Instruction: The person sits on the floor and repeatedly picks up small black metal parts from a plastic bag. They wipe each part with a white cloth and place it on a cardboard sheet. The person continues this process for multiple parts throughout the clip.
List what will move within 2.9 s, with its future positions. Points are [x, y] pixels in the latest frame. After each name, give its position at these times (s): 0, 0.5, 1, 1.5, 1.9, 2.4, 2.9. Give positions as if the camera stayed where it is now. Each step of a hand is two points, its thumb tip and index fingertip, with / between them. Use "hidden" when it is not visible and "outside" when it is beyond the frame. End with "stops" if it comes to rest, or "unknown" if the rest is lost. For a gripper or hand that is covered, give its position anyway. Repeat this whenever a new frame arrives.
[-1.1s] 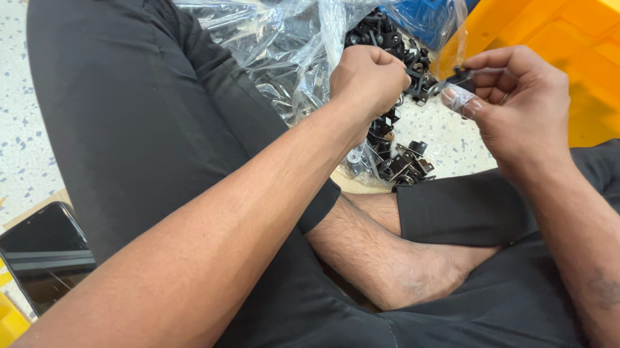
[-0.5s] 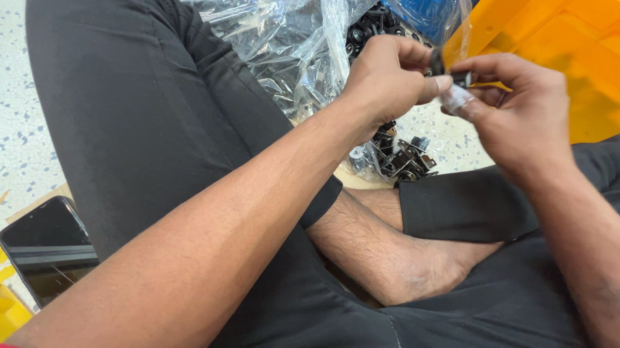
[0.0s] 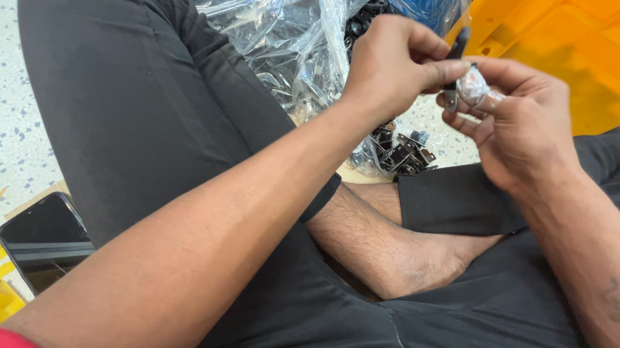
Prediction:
small black metal switch part: [465, 75] [463, 69] [462, 73] [461, 76] [457, 98] [449, 95] [453, 103]
black rubber cap: [454, 68] [445, 71] [443, 83] [440, 83] [440, 104] [440, 106] [438, 112]
left hand: [458, 68]/[444, 56] [451, 34]/[430, 80] [465, 71]/[447, 66] [452, 75]/[449, 58] [456, 57]/[444, 85] [450, 67]/[451, 78] [454, 82]/[449, 80]
right hand: [473, 86]/[460, 72] [467, 80]/[468, 59] [466, 79]/[466, 63] [471, 82]/[471, 66] [480, 80]/[472, 60] [474, 79]/[461, 68] [477, 66]/[465, 61]

